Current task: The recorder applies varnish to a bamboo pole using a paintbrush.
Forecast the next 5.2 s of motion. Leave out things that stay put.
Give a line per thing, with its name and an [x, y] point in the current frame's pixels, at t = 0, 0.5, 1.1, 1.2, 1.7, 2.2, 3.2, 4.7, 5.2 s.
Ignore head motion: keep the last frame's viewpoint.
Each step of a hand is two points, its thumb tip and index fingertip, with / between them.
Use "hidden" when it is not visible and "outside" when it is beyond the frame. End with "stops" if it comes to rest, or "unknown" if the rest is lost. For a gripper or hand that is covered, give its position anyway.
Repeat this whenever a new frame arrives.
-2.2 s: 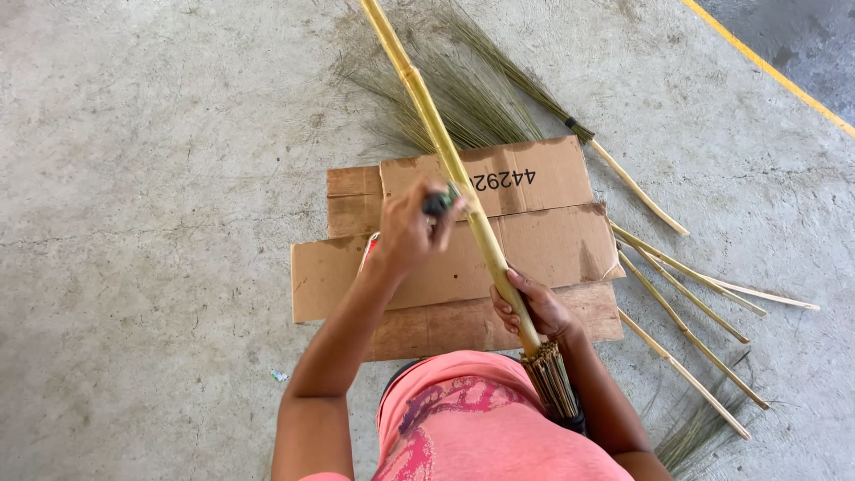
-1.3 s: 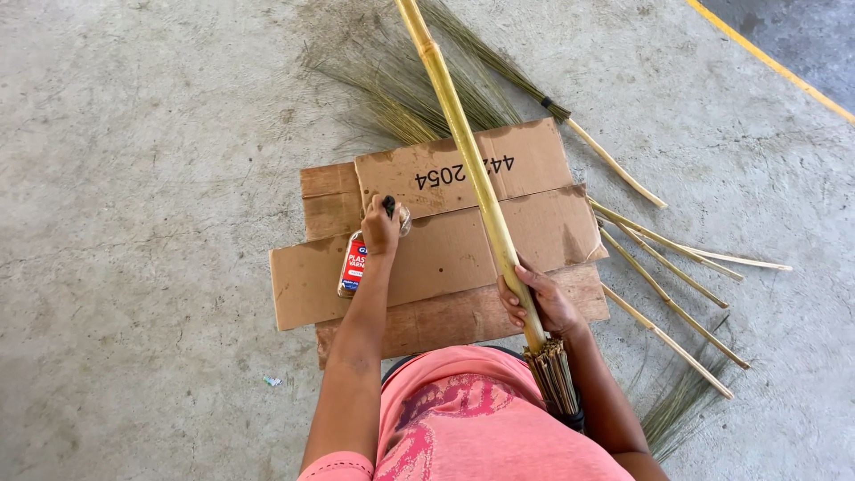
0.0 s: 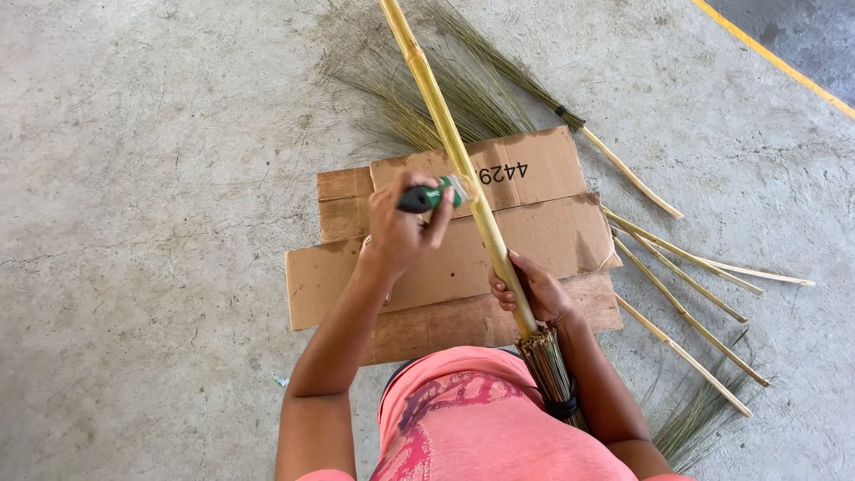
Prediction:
green and black paintbrush: [438, 196] [464, 190] [445, 191] [457, 207] [462, 202] [443, 189] [447, 179] [370, 135] [364, 148]
left hand: [448, 189]/[432, 188] [474, 187]/[459, 186] [467, 183]/[451, 183] [472, 201]/[457, 198] [470, 196]/[459, 197] [462, 187]/[450, 191] [465, 180]/[460, 177] [398, 134]/[380, 119] [369, 134]/[356, 132]
right hand: [512, 255]/[492, 259] [506, 265]/[489, 259] [502, 265]/[488, 253] [503, 260]/[489, 255] [504, 256]/[478, 254] [507, 259]/[484, 252] [505, 260]/[492, 255] [500, 259]/[485, 244] [495, 261]/[481, 246]

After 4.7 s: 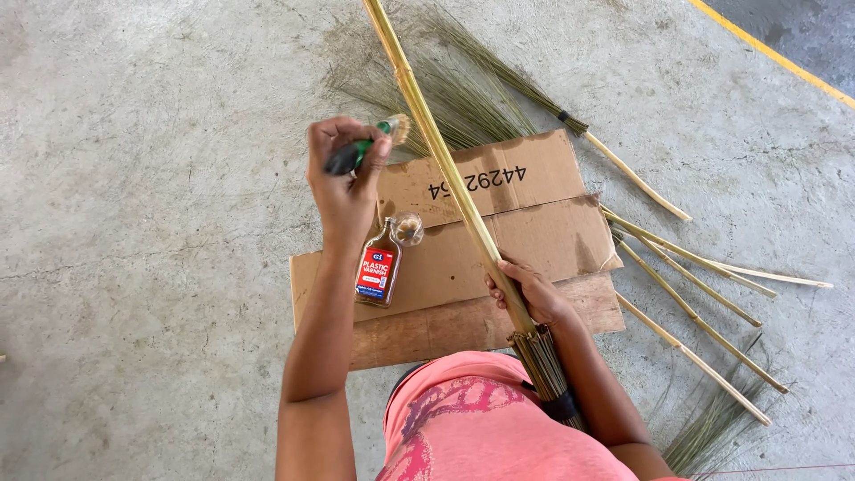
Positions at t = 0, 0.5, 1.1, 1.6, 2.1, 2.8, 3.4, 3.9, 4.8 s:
green and black paintbrush: [367, 144] [362, 156] [423, 175] [431, 190] [418, 196] [438, 200] [452, 213] [466, 206] [387, 214]
left hand: [395, 142]/[377, 129] [366, 143]/[353, 141] [438, 171]/[428, 171] [449, 186]/[437, 186] [443, 187]/[430, 188] [453, 194]/[441, 198] [467, 205]/[455, 205] [474, 207]/[462, 201] [402, 205]/[387, 209]
right hand: [502, 263]/[487, 249] [497, 265]/[483, 250] [490, 272]/[481, 252] [494, 286]/[467, 276] [494, 290]/[483, 279] [496, 293]/[484, 273] [501, 299]/[477, 275] [498, 290]/[482, 266] [509, 282]/[490, 268]

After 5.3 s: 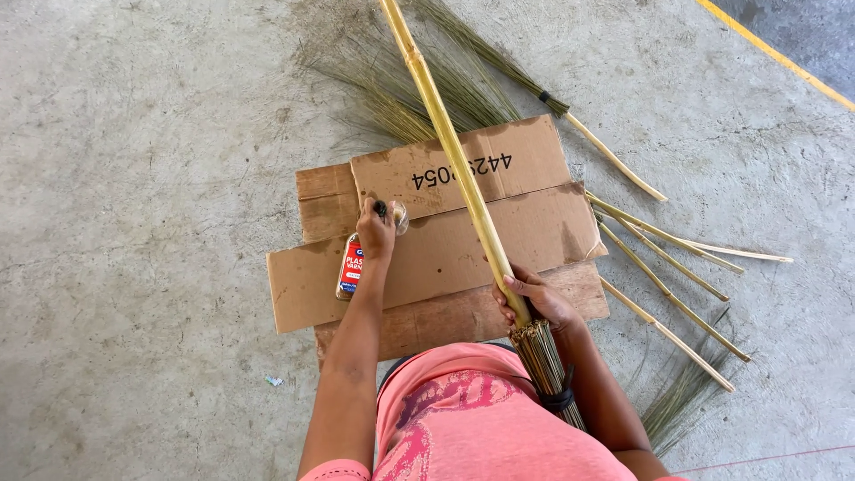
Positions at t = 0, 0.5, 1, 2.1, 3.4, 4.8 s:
green and black paintbrush: [383, 211] [385, 206] [423, 191] [460, 179] [448, 195] [445, 199]
stick broom with bamboo pole handle: [481, 219] [481, 222] [473, 210] [466, 213] [469, 210] [471, 204]
left hand: [392, 201]/[378, 206] [394, 195]/[380, 200] [428, 179]/[421, 181] [471, 176]/[458, 171] [463, 192]/[450, 191] [459, 192]/[449, 189]
right hand: [504, 275]/[487, 259] [503, 278]/[487, 263] [504, 259]/[481, 248] [478, 271]/[490, 230] [489, 265]/[486, 251] [490, 257]/[485, 250]

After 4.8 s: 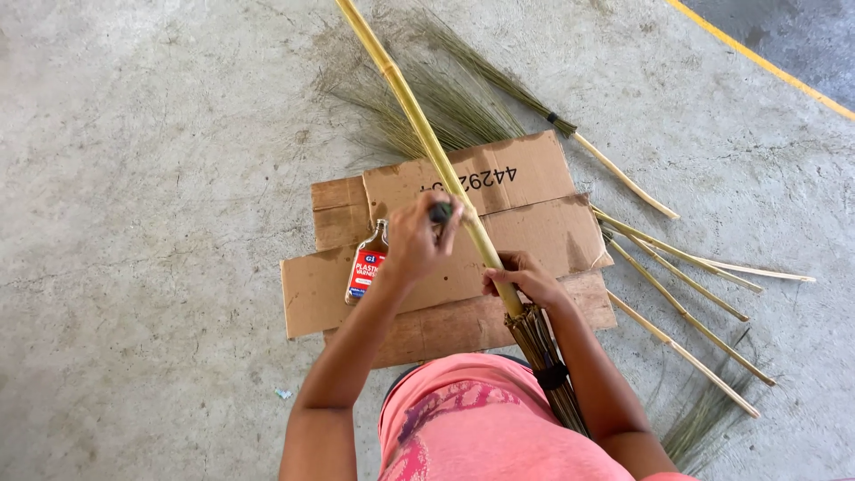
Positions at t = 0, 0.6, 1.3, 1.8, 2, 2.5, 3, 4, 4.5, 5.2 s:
green and black paintbrush: [444, 211] [420, 194] [427, 202] [444, 220] [450, 203] [448, 207] [450, 215] [458, 221] [448, 205] [444, 222]
left hand: [457, 204]/[447, 201] [433, 188]/[423, 189] [444, 194]/[434, 196] [458, 212]/[447, 213] [461, 201]/[458, 202] [466, 203]/[457, 204] [464, 208]/[453, 209] [470, 216]/[459, 217] [463, 202]/[453, 203] [456, 217]/[448, 218]
right hand: [489, 268]/[484, 263] [485, 262]/[475, 259] [495, 262]/[485, 241] [489, 270]/[485, 250] [489, 270]/[484, 251] [483, 277]/[487, 247] [500, 253]/[481, 253] [484, 284]/[489, 256] [488, 271]/[489, 251] [492, 263]/[485, 247]

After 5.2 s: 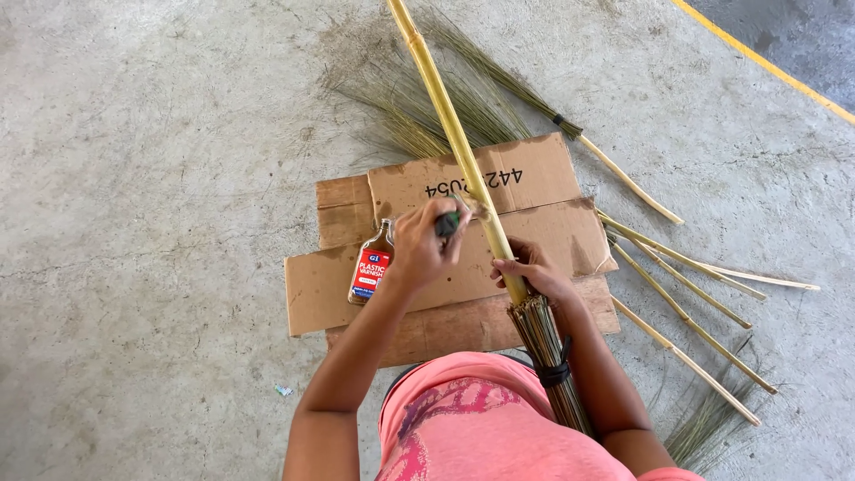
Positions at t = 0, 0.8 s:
right hand: [498, 261]/[491, 245] [521, 243]/[495, 239]

